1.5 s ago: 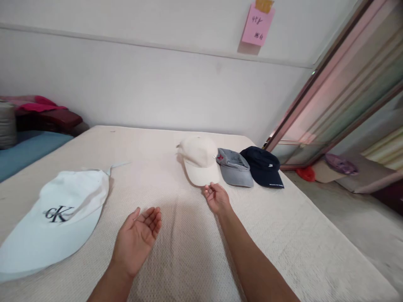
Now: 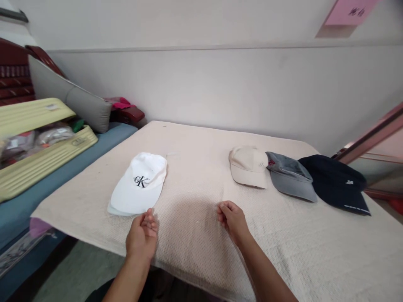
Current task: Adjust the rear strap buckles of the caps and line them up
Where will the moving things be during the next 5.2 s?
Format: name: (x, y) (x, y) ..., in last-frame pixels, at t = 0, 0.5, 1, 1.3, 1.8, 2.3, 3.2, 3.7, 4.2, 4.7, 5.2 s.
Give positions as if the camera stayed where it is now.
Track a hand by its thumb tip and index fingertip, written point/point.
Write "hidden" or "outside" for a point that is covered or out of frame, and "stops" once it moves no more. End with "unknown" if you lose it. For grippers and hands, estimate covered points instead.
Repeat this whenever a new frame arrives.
white CK cap: (140, 182) (146, 175) (193, 176) (241, 209) (238, 259) (249, 278) (254, 287) (254, 290) (253, 290) (254, 292) (256, 299)
left hand: (149, 215)/(148, 211) (152, 199)/(152, 203) (198, 218)/(205, 227) (224, 247)/(232, 240) (219, 212)/(224, 217) (238, 237)/(240, 219) (241, 228)/(244, 225) (243, 230)/(247, 238) (243, 230)/(245, 239) (244, 232)/(247, 242) (248, 238)/(252, 255)
right hand: (219, 203)/(220, 208) (216, 203)/(217, 209) (236, 190)/(221, 196) (266, 200)/(257, 190) (280, 274)/(255, 246) (282, 222)/(275, 223) (276, 224)/(273, 236) (265, 233)/(268, 245) (264, 236)/(265, 247) (265, 239)/(265, 250) (269, 249)/(264, 252)

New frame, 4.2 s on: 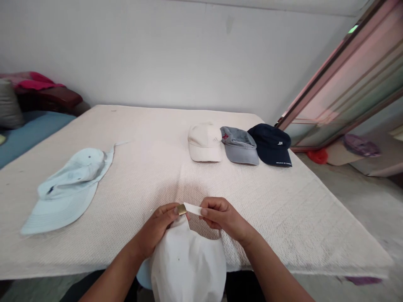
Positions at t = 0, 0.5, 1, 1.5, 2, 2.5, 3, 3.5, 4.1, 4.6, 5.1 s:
white CK cap: (188, 263) (189, 265) (190, 271) (191, 272) (193, 272) (193, 268) (193, 269) stops
left hand: (183, 209)/(186, 217) (184, 211)/(188, 219) (188, 216)/(193, 229) (189, 216)/(195, 233) (193, 232)/(196, 224) (191, 221)/(186, 213) (194, 227)/(187, 220) (195, 228)/(187, 221) (189, 218)/(184, 226) (191, 219)/(186, 227) (190, 223)/(184, 228)
right hand: (201, 209)/(204, 218) (201, 212)/(203, 221) (204, 220)/(202, 223) (200, 223)/(195, 218) (195, 226)/(194, 221) (200, 213)/(195, 212) (200, 220)/(195, 213) (198, 221)/(195, 212) (196, 221)/(193, 215) (195, 227)/(196, 221) (194, 228)/(193, 222)

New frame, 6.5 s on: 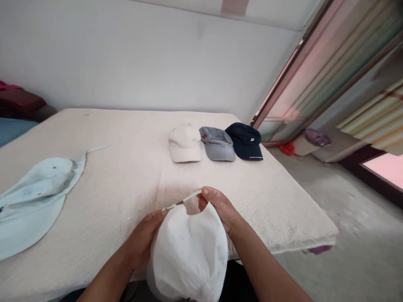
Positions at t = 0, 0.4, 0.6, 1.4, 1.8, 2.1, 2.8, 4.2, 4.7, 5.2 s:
white CK cap: (189, 252) (167, 223) (198, 216) (269, 191) (274, 192) stops
light blue polo cap: (35, 201) (35, 201) (35, 201) (35, 201) (35, 201) (35, 201) (35, 201) (81, 210) (109, 258) (119, 290)
left hand: (172, 210)/(182, 208) (139, 192)/(151, 183) (165, 189)/(172, 181) (185, 203)/(188, 201) (186, 204)/(193, 212) (176, 230)/(184, 247) (48, 239)/(40, 242) (103, 243)/(110, 243) (100, 219)/(122, 225) (121, 251)/(126, 240)
right hand: (202, 189)/(202, 199) (212, 214)/(198, 209) (237, 210)/(224, 197) (303, 192)/(296, 188) (257, 194)/(253, 190) outside (106, 244)/(102, 247) (157, 175)/(145, 177) (172, 212)/(159, 211) (189, 215)/(177, 217)

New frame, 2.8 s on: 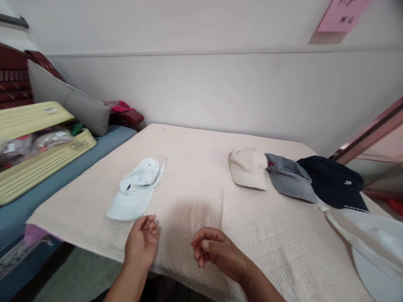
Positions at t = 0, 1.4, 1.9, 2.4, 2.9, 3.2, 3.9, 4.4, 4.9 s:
light blue polo cap: (137, 188) (210, 209) (233, 252) (240, 275) (246, 291) (238, 285) (248, 293) (245, 296) (245, 298)
left hand: (151, 216)/(150, 217) (199, 240)/(200, 242) (199, 218)/(213, 230) (228, 256)/(225, 248) (245, 250)/(249, 251) (235, 235)/(238, 228) (249, 233)/(252, 238) (249, 234)/(248, 239) (249, 238)/(249, 242)
right hand: (200, 242)/(195, 243) (242, 194)/(227, 192) (280, 241)/(256, 232) (296, 252)/(273, 247) (285, 255)/(278, 255) (284, 224)/(277, 223) (288, 223)/(275, 227) (267, 243)/(268, 255) (268, 244)/(268, 257)

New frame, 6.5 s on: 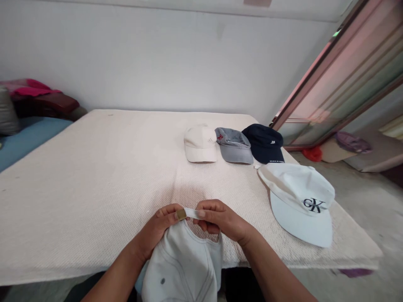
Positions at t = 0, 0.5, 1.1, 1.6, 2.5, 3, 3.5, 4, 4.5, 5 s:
left hand: (183, 213)/(183, 216) (189, 217)/(189, 223) (191, 220)/(190, 229) (189, 226)/(190, 227) (190, 222)/(195, 218) (178, 212)/(185, 212) (183, 220)/(185, 220) (190, 227)/(187, 227) (187, 222)/(185, 226) (184, 214)/(186, 227)
right hand: (197, 213)/(197, 224) (200, 221)/(203, 225) (199, 225)/(201, 228) (196, 224)/(200, 229) (195, 214)/(192, 213) (198, 211)/(198, 221) (198, 214)/(197, 224) (197, 221)/(199, 222) stops

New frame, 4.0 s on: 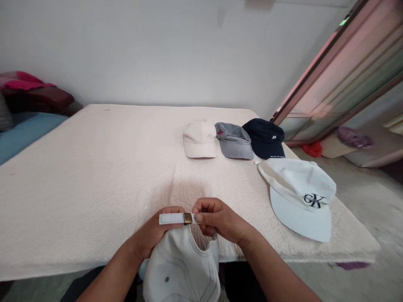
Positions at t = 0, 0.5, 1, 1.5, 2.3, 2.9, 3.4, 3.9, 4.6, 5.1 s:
light blue polo cap: (182, 266) (182, 267) (181, 267) (180, 269) (186, 269) (197, 231) (242, 211) (246, 203) (242, 196) (243, 197)
left hand: (188, 224)/(185, 224) (184, 219)/(182, 223) (182, 210)/(183, 224) (182, 222)/(179, 231) (184, 216)/(181, 225) (169, 182)/(182, 187) (205, 193)/(212, 190) (219, 197)/(222, 190) (220, 197)/(221, 195) (192, 216)/(195, 215)
right hand: (195, 218)/(197, 219) (194, 218)/(197, 220) (194, 219)/(198, 219) (191, 223)/(195, 225) (199, 211)/(204, 216) (225, 200)/(223, 198) (263, 171)/(257, 172) unknown

